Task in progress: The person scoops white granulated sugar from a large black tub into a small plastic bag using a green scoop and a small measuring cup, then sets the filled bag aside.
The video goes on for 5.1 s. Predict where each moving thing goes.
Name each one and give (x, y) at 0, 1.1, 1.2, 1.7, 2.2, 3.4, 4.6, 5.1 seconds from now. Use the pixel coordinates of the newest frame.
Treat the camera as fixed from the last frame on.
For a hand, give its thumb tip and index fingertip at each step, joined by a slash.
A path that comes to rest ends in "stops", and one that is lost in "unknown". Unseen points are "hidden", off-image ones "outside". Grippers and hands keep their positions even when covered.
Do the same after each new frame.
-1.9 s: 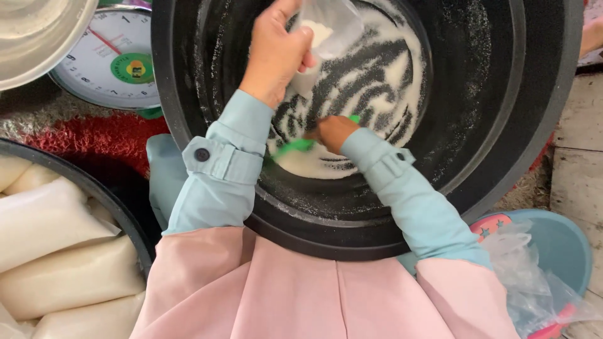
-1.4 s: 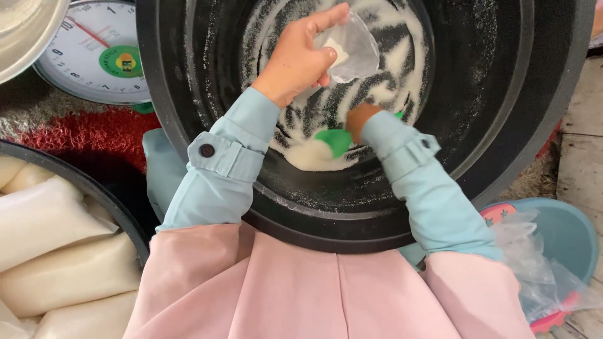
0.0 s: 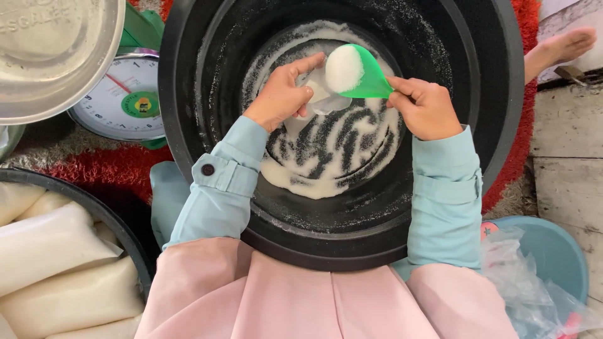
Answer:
green plastic scoop: (366, 77) (354, 73) (354, 73) (349, 73) (378, 92) (313, 162) (297, 148) (350, 78)
small clear plastic bag of sugar: (318, 94) (321, 95) (321, 95) (322, 93) (318, 89) (313, 79) (322, 94) (318, 99)
left hand: (303, 97)/(323, 59) (302, 96)/(328, 58) (302, 96)/(328, 58) (304, 93)/(324, 61) (299, 93)/(317, 53) (301, 87)/(315, 48) (302, 97)/(326, 63) (304, 98)/(330, 62)
right hand: (396, 100)/(386, 81) (389, 100)/(379, 76) (389, 99)/(378, 75) (383, 103)/(375, 76) (413, 106)/(400, 88) (354, 142)/(334, 139) (347, 149)/(331, 142) (394, 104)/(386, 83)

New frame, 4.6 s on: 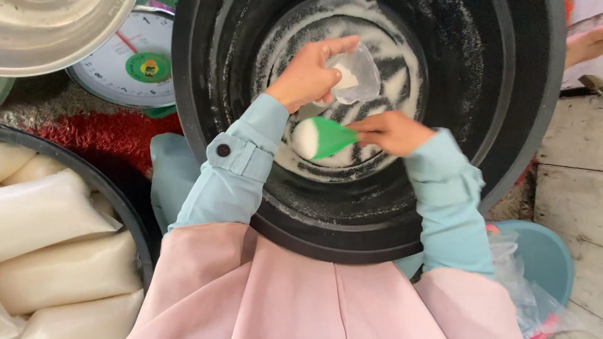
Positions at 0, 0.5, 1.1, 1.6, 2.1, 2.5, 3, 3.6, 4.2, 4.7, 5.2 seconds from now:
green plastic scoop: (330, 137) (393, 68) (389, 62) (409, 52) (364, 72) stops
small clear plastic bag of sugar: (349, 79) (339, 86) (343, 84) (340, 78) (338, 78) (337, 79) (336, 82) (347, 106) (352, 109) (402, 90) (393, 94)
left hand: (327, 80)/(357, 45) (330, 82)/(361, 45) (329, 80)/(361, 44) (327, 78)/(354, 42) (330, 79)/(359, 45) (329, 80)/(357, 46) (341, 83)/(358, 39) (347, 111)/(356, 61) (348, 101)/(351, 100) (390, 124)/(400, 57) (369, 59)/(383, 78)
right hand: (365, 141)/(349, 132) (424, 97)/(419, 74) (422, 89)/(418, 66) (438, 82)/(438, 55) (349, 116)/(359, 76) (356, 106)/(364, 96) (356, 95)/(362, 103) (368, 95)/(373, 103) (327, 116)/(358, 79) (488, 67)/(435, 79) (520, 76)/(452, 94)

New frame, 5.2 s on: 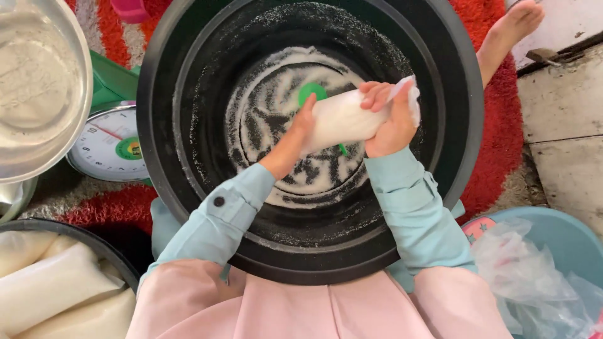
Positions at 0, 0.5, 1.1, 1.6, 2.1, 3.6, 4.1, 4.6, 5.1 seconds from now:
small clear plastic bag of sugar: (351, 117) (355, 134) (366, 115) (247, 33) hidden (58, 87) stops
left hand: (312, 96)/(332, 107) (317, 106)/(313, 85) (306, 144)/(293, 149) (309, 148)/(311, 146) (317, 152)/(310, 138) (291, 134)/(290, 129) (296, 139)/(288, 131) (284, 136)/(286, 128) (294, 133)/(288, 125)
right hand: (416, 85)/(374, 110) (379, 100)/(361, 135) (397, 81)/(376, 115) outside unknown

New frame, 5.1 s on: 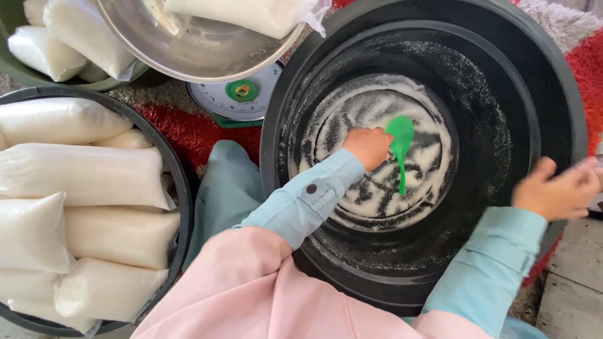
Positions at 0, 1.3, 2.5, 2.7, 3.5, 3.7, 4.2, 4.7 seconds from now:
green plastic scoop: (400, 145) (400, 145) (400, 145) (400, 145) (400, 144) (422, 146) (456, 157) (456, 157)
small clear plastic bag of sugar: (243, 14) outside (382, 152) (385, 157) (398, 158) (398, 156) (389, 160) (390, 160)
left hand: (385, 154)/(382, 144) (380, 142)/(381, 147) (390, 146)/(394, 145) (388, 150)/(393, 152) (394, 144)/(395, 148) (394, 141)/(395, 145) (386, 145)/(396, 143) (387, 147)/(394, 146)
right hand: (547, 161)/(596, 159) outside (397, 151)/(406, 129) (406, 155)/(410, 140) (403, 186)/(407, 187) (437, 176)/(448, 179) (421, 174)/(423, 172) (407, 176)/(411, 171)

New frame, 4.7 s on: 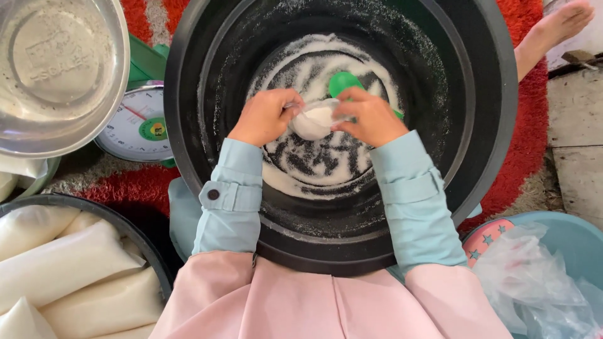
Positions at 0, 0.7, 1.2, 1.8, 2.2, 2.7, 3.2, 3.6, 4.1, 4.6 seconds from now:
left hand: (294, 112)/(299, 107) (299, 105)/(294, 111) (310, 116)/(305, 89) (318, 105)/(308, 110) (318, 103)/(308, 111) (313, 100)/(308, 114) (330, 112)/(327, 104) (316, 109)/(310, 113) (318, 116)/(319, 103) (308, 105)/(307, 115)
right hand: (335, 126)/(335, 120) (334, 115)/(346, 115) (331, 112)/(333, 111) (355, 117)/(356, 113) (330, 111)/(332, 112) (325, 122)/(326, 96) (336, 111)/(334, 113) (337, 105)/(338, 102) (333, 104)/(332, 113) (328, 119)/(324, 112)

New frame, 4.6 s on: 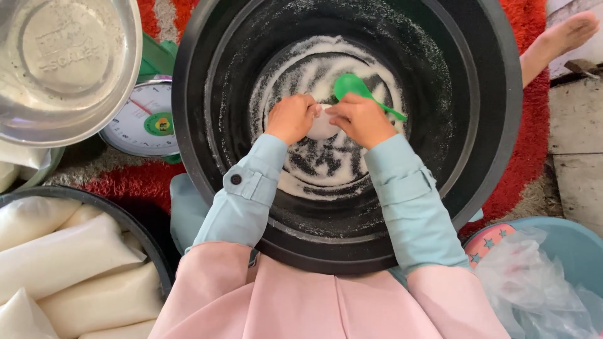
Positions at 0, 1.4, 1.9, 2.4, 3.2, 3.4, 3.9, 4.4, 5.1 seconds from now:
small clear plastic bag of sugar: (322, 123) (321, 123) (321, 121) (318, 109) (317, 112) (322, 114) (314, 133) (317, 128) (322, 122)
left hand: (314, 105)/(312, 116) (307, 114)/(314, 114) (312, 117)/(316, 117) (307, 95)/(311, 92) (315, 94)/(316, 105) (319, 94)/(315, 108) (311, 118)/(312, 123) (314, 116)/(312, 107) (317, 119)/(320, 101)
right hand: (333, 121)/(330, 114) (337, 130)/(327, 113) (335, 120)/(330, 114) (324, 111)/(336, 115) (337, 95)/(330, 108) (347, 87)/(339, 106) (321, 119)/(322, 122) (327, 125)/(325, 118) (330, 110)/(333, 105)

